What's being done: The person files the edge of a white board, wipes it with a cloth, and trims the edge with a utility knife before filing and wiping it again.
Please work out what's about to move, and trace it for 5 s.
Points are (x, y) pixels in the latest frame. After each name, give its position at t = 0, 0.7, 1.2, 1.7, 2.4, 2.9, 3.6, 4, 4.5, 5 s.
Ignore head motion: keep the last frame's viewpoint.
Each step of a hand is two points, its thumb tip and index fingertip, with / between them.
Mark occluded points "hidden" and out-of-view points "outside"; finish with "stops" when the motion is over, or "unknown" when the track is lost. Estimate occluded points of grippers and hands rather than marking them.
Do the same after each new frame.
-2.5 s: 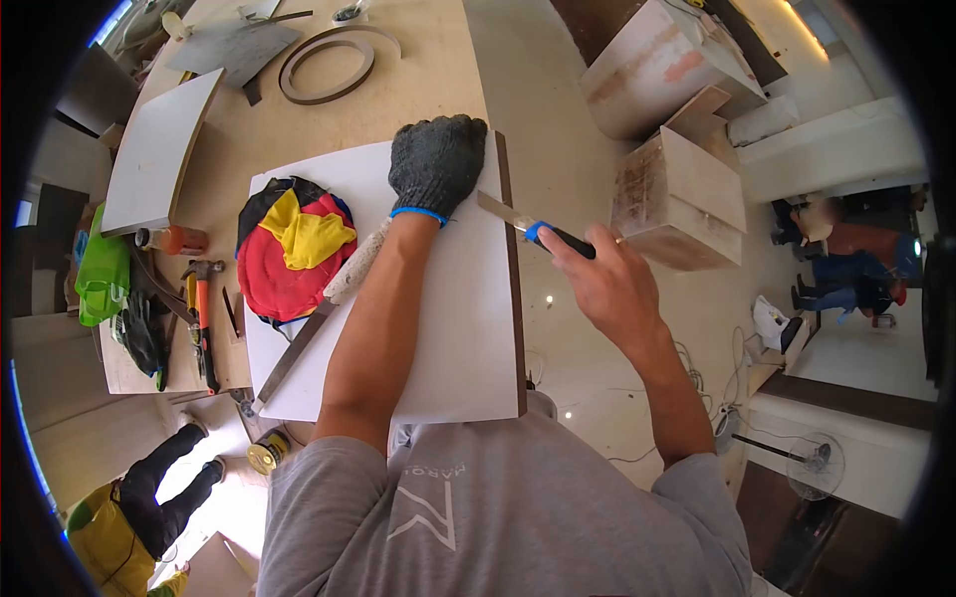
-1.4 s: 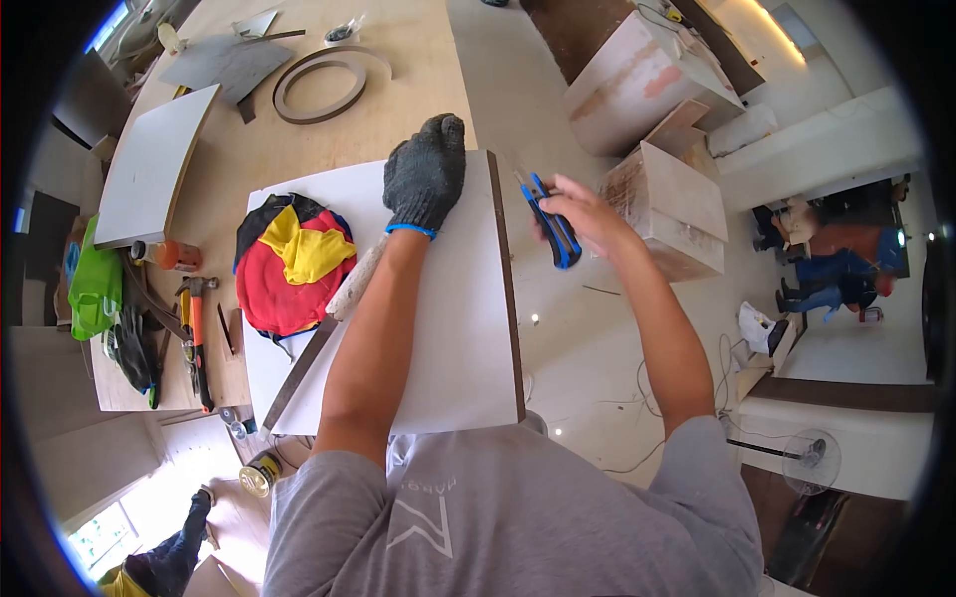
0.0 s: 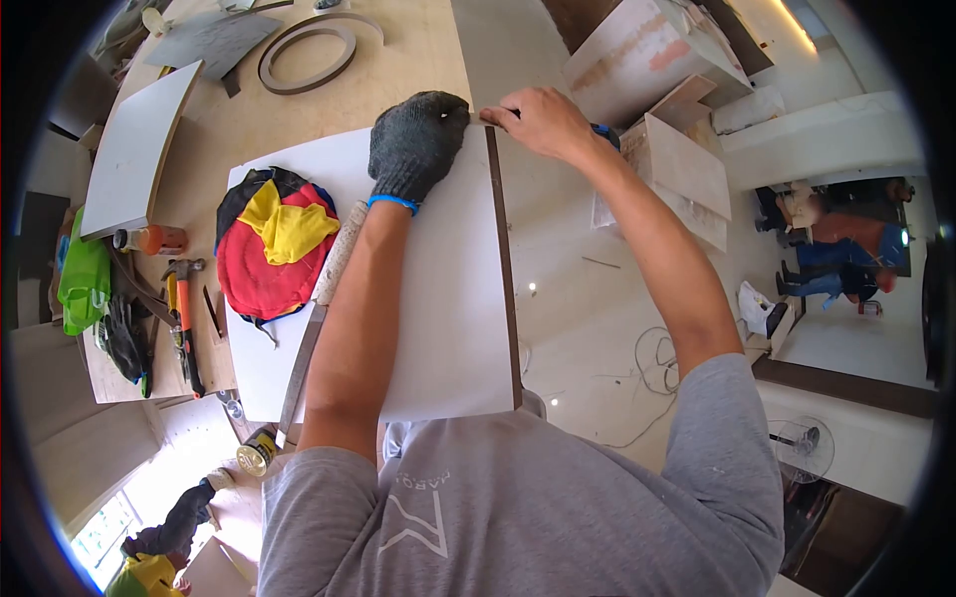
blue and black utility knife: (535, 119) (536, 150) (539, 156) (540, 190) (535, 114) (535, 117) (535, 152) (542, 178) (542, 184) (576, 300)
left hand: (463, 113)/(455, 109) (471, 148)/(471, 137) (476, 160)/(480, 150) (463, 166)/(474, 159) (459, 124)/(464, 100) (455, 121)/(461, 106) (451, 136)/(466, 138) (448, 149)/(464, 149) (447, 145)/(465, 147) (444, 118)/(471, 102)
right hand: (482, 113)/(510, 126) (484, 144)/(529, 154) (491, 159)/(536, 168) (493, 188)/(531, 196) (487, 105)/(525, 119) (485, 109)/(522, 123) (486, 147)/(524, 160) (490, 176)/(530, 184) (495, 186)/(526, 196) (577, 262)/(546, 279)

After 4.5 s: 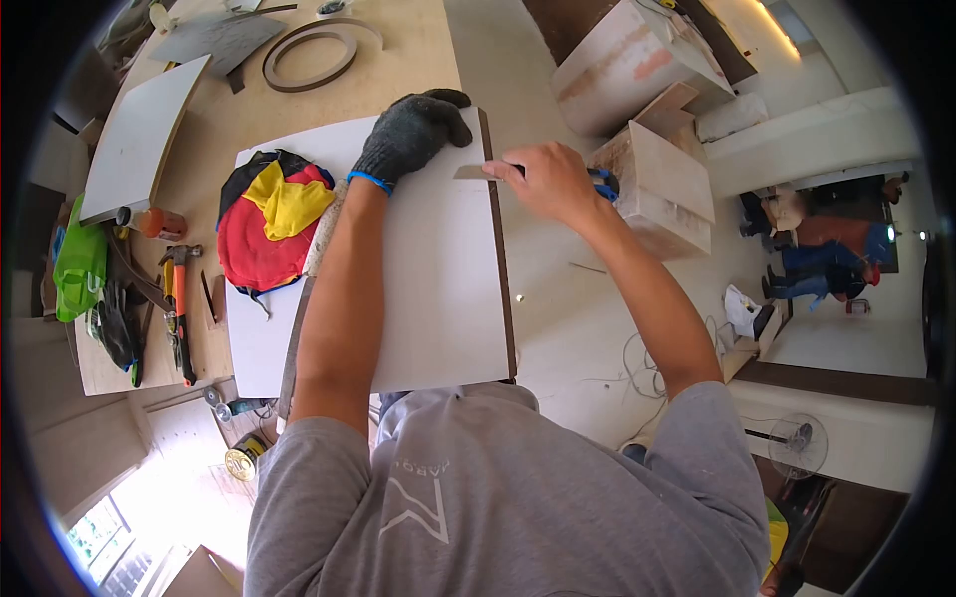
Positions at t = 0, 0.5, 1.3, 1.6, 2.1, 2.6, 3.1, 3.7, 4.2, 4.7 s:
blue and black utility knife: (529, 173) (564, 284) (265, 389) (189, 417) (176, 319) (206, 321) stops
yellow cloth: (287, 201) (287, 201) (287, 201) (287, 201) (277, 202) (464, 331) (437, 131) (424, 110) (452, 333) (506, 63)
left hand: (442, 134)/(459, 137) (440, 109)/(465, 96) (258, 416)/(310, 431) (196, 433)/(204, 417) (190, 326)/(172, 309) (336, 253)/(300, 195) (325, 252)/(302, 198) (329, 253)/(310, 200) (329, 241)/(284, 204) (315, 246)/(277, 209)
right hand: (486, 169)/(514, 180) (562, 235)/(534, 254) (280, 439)/(241, 396) (293, 438)/(234, 398) (301, 234)/(278, 201) (477, 368)/(457, 338) (462, 161)/(443, 131) (451, 119)/(430, 100) (501, 344)/(473, 341) (517, 48)/(498, 50)

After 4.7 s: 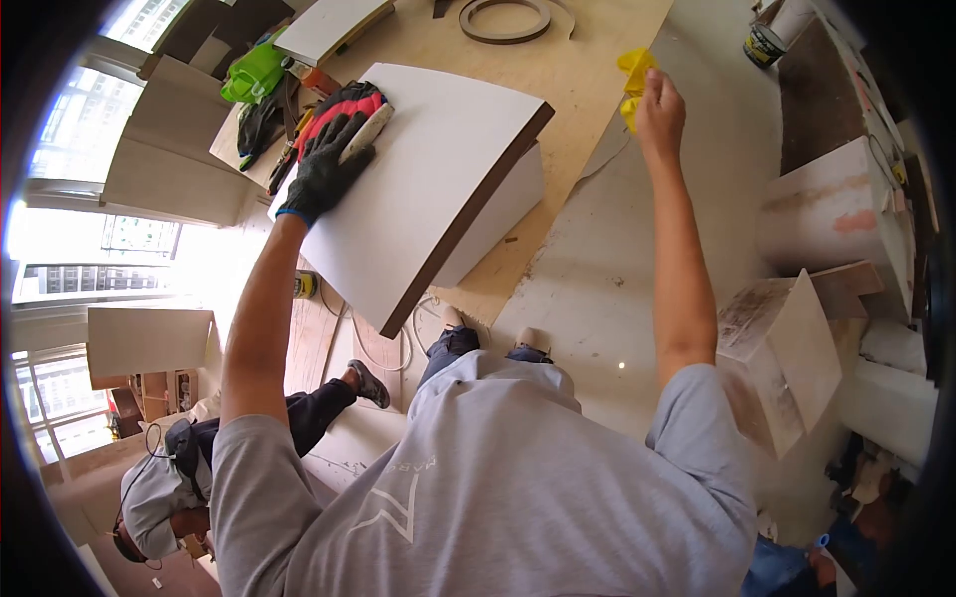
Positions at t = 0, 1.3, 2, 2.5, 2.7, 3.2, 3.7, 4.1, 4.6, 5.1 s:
yellow cloth: (635, 84) (374, 174) (405, 142) (370, 150) (339, 174) (353, 199) stops
metal file with white handle: (360, 140) (372, 134) (608, 207) (538, 310) (490, 312) (422, 351) (472, 312) (504, 281) (481, 329) (456, 356)
left hand: (369, 153)/(362, 113) (373, 154)/(365, 120) (407, 183)/(414, 144) (363, 192)/(362, 166) (345, 222)/(335, 188) (350, 258)/(352, 213) stops
right hand: (643, 68)/(629, 65) (379, 158)/(344, 124) (567, 307)/(594, 285) (514, 340)/(505, 316) (474, 353)/(493, 337) (435, 390)/(421, 342) (478, 360)/(449, 307) (504, 311)/(478, 258) (485, 362)/(457, 312) (460, 388)/(436, 337)

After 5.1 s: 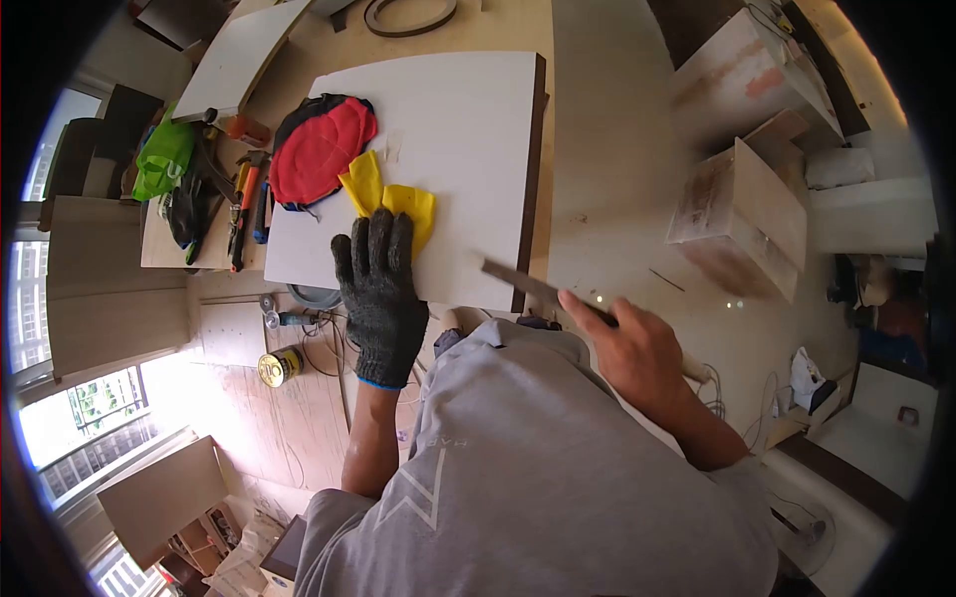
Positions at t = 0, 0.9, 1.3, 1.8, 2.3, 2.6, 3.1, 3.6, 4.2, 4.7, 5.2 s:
yellow cloth: (390, 201) (386, 199) (386, 200) (386, 201) (385, 201) (387, 199) (418, 198) stops
metal file with white handle: (581, 307) (582, 155) (581, 136) (600, 174) (589, 134) (578, 95) (611, 215) (582, 91) (589, 131) (574, 84) (593, 142)
left hand: (402, 273)/(403, 217) (408, 271)/(404, 216) (411, 274)/(403, 219) (405, 276)/(401, 219) (408, 276)/(403, 218) (411, 284)/(403, 222) (458, 59)/(446, 50) (453, 58)/(446, 57) stops
right hand: (599, 334)/(564, 295) (597, 180)/(566, 140) (594, 162)/(567, 128) (609, 191)/(581, 156) (603, 157)/(577, 129) (579, 104)/(554, 78) (628, 241)/(591, 196) (598, 119)/(573, 82) (605, 150)/(577, 116) (590, 104)/(563, 70) (604, 170)/(582, 135)

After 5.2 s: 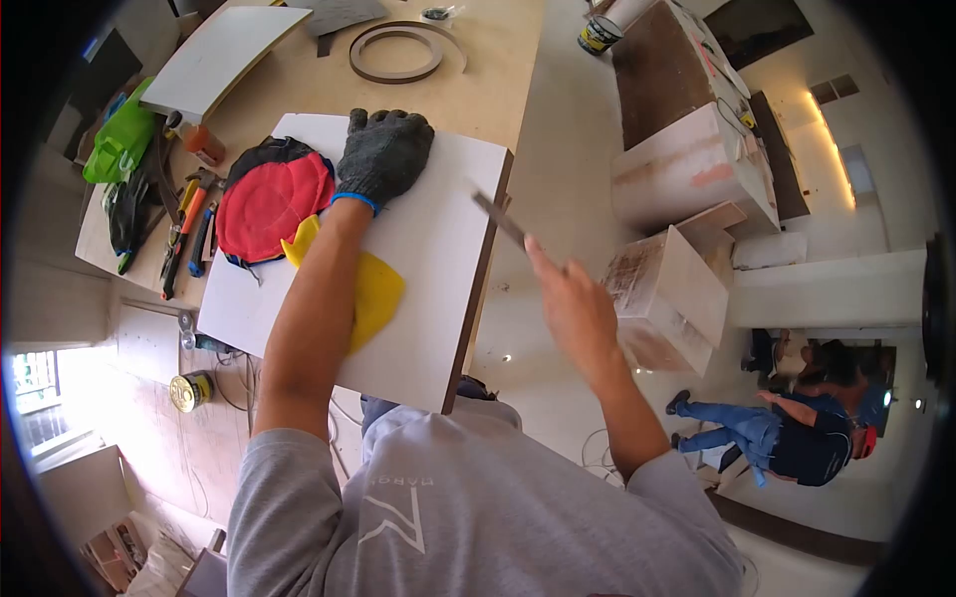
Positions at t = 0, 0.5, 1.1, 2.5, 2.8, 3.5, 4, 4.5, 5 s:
metal file with white handle: (542, 255) (546, 281) (534, 283) (522, 360) (527, 304) (549, 221) (554, 214) (540, 198) (535, 205)
right hand: (546, 283)/(533, 247) (555, 313)/(538, 275) (543, 304)/(521, 268) (535, 382)/(505, 353) (535, 346)/(510, 309) (555, 243)/(539, 210) (555, 230)/(543, 200) (537, 209)/(527, 177) (534, 215)/(528, 188)

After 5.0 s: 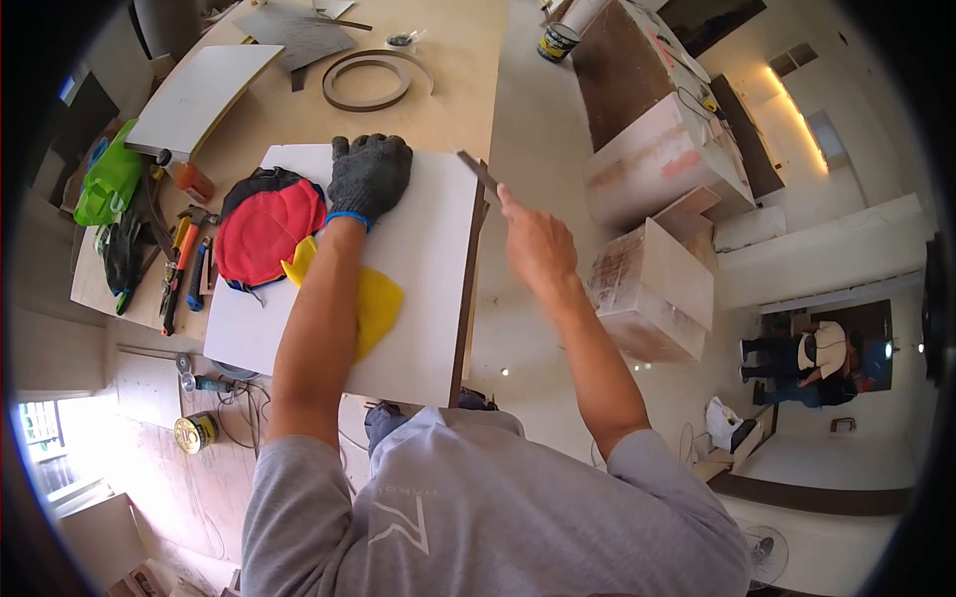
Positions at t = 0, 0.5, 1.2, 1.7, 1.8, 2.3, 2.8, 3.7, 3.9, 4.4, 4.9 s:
metal file with white handle: (512, 207) (515, 221) (507, 215) (499, 208) (508, 197) (499, 288) (510, 326) (504, 406) (500, 408) (482, 330) (479, 303)
left hand: (402, 155)/(395, 154) (401, 149)/(394, 151) (401, 153)/(394, 153) (402, 153)/(396, 152) (403, 153)/(397, 152) (403, 151)/(395, 152) (403, 151)/(394, 150) (406, 150)/(396, 144) (399, 153)/(392, 150) (408, 149)/(393, 150) (427, 153)/(421, 156)
right hand: (512, 216)/(504, 192) (512, 229)/(504, 207) (511, 241)/(500, 196) (507, 239)/(495, 191) (509, 220)/(502, 179) (504, 321)/(488, 269) (519, 354)/(502, 312) (527, 427)/(496, 391) (518, 434)/(490, 398) (479, 354)/(472, 306) (473, 328)/(477, 283)

